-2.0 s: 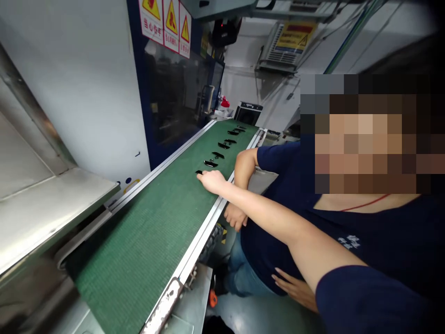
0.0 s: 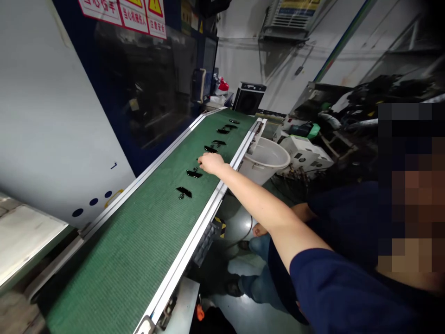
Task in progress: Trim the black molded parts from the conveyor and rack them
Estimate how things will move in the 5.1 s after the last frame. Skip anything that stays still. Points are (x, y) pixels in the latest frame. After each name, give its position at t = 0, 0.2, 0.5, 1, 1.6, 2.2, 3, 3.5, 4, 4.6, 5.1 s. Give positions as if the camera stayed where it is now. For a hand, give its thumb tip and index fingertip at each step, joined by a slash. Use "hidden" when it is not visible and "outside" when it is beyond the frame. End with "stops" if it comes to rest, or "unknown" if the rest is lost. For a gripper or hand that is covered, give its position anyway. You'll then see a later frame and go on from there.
black molded plastic part: (200, 161) (200, 161) (203, 155) (249, 252) (249, 275) outside hidden hidden outside outside outside
right hand: (201, 166)/(202, 163) (200, 167)/(201, 166) (203, 161)/(201, 161) (251, 238)/(244, 238) (250, 262)/(246, 266) outside outside outside outside outside outside

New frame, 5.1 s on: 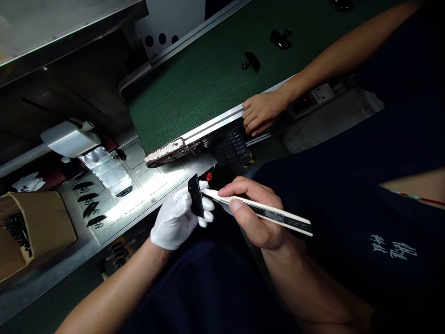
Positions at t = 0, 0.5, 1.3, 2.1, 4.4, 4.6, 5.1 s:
black molded plastic part: (196, 196) (197, 195) (189, 179) (128, 215) hidden (68, 255) (76, 265)
white utility knife: (259, 212) (260, 214) (264, 200) (163, 192) (146, 204) (100, 235) (117, 237)
left hand: (188, 193)/(205, 185) (189, 192)/(206, 185) (184, 177)/(192, 172) (122, 216)/(135, 205) unknown
right hand: (231, 204)/(222, 197) (231, 207)/(221, 200) (241, 191)/(232, 183) (152, 186)/(152, 189) (128, 222)/(129, 215) (88, 249)/(74, 235) (91, 260)/(92, 245)

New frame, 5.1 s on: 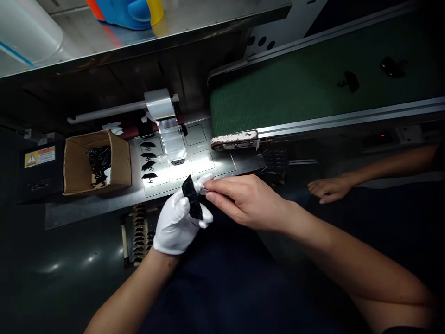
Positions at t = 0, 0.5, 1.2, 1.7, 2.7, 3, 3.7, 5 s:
black molded plastic part: (193, 198) (194, 197) (195, 194) (200, 200) (199, 192) (194, 185) (193, 182) (186, 180)
white utility knife: (207, 192) (208, 193) (213, 180) (213, 185) (213, 182) (212, 190) (206, 183) (207, 192)
left hand: (188, 195)/(203, 181) (190, 192)/(206, 182) (192, 193)/(204, 185) (201, 199)/(209, 190) (199, 191)/(207, 183) (193, 186)/(198, 175) (193, 183)/(197, 171) (186, 181)/(191, 178)
right hand: (211, 198)/(202, 188) (213, 199)/(203, 192) (222, 184)/(207, 173) (219, 186)/(210, 180) (220, 184)/(219, 181) (222, 186)/(226, 189) (215, 181)/(219, 182) (216, 191)/(223, 192)

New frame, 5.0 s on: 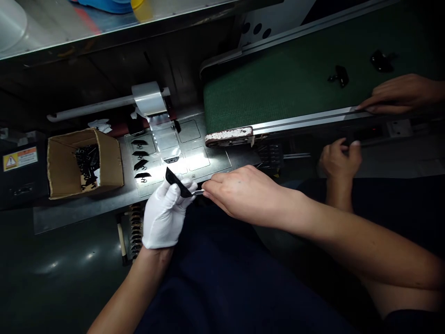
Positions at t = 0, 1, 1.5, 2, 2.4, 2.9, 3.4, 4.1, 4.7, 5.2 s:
black molded plastic part: (177, 183) (189, 210) (210, 205) (213, 203) (207, 194) (190, 204) (182, 191) (216, 186) stops
white utility knife: (200, 192) (205, 147) stops
orange air blow gun: hidden (251, 170) (251, 221) (255, 221) (262, 194) (248, 173) stops
left hand: (178, 183)/(183, 180) (191, 207)/(189, 207) (210, 202)/(210, 202) (214, 198)/(214, 199) (209, 194)/(207, 192) (191, 204)/(189, 201) (187, 193)/(187, 188) (177, 159)/(176, 161) (176, 161)/(174, 161) (164, 147)/(167, 144)
right hand: (208, 193)/(216, 193) (234, 171)/(235, 173) (254, 228)/(253, 227) (254, 225)/(253, 223) (256, 196)/(256, 192) (220, 183)/(220, 184) (189, 195)/(189, 196) (218, 192)/(217, 196) stops

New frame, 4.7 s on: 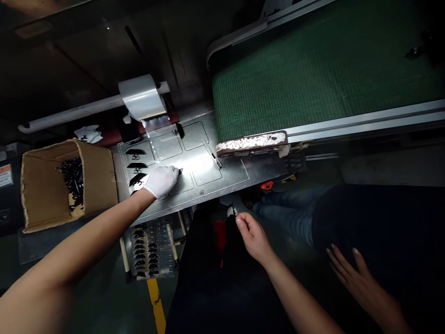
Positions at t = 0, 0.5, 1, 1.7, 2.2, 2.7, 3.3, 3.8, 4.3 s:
black molded plastic part: (234, 212) (231, 211) (219, 198) (176, 183) (174, 183) (174, 183) (174, 183) (179, 182) (190, 238)
white utility knife: (213, 155) (213, 155) (213, 155) (213, 155) (206, 151) (194, 171) (186, 172) (203, 167) (204, 182)
left hand: (178, 175)/(176, 174) (162, 160)/(166, 155) (178, 180)/(182, 176) (184, 198)/(181, 187) (170, 195)/(171, 188) (167, 181)/(165, 177) (168, 181)/(165, 177) (174, 185)/(178, 183) (189, 236)/(191, 229)
right hand: (238, 220)/(237, 223) (235, 218)/(233, 221) (225, 204)/(226, 208) (178, 174)/(181, 173) (203, 166)/(205, 159) (199, 174)/(195, 167) (197, 174)/(189, 170) (214, 175)/(212, 163) (205, 235)/(200, 231)

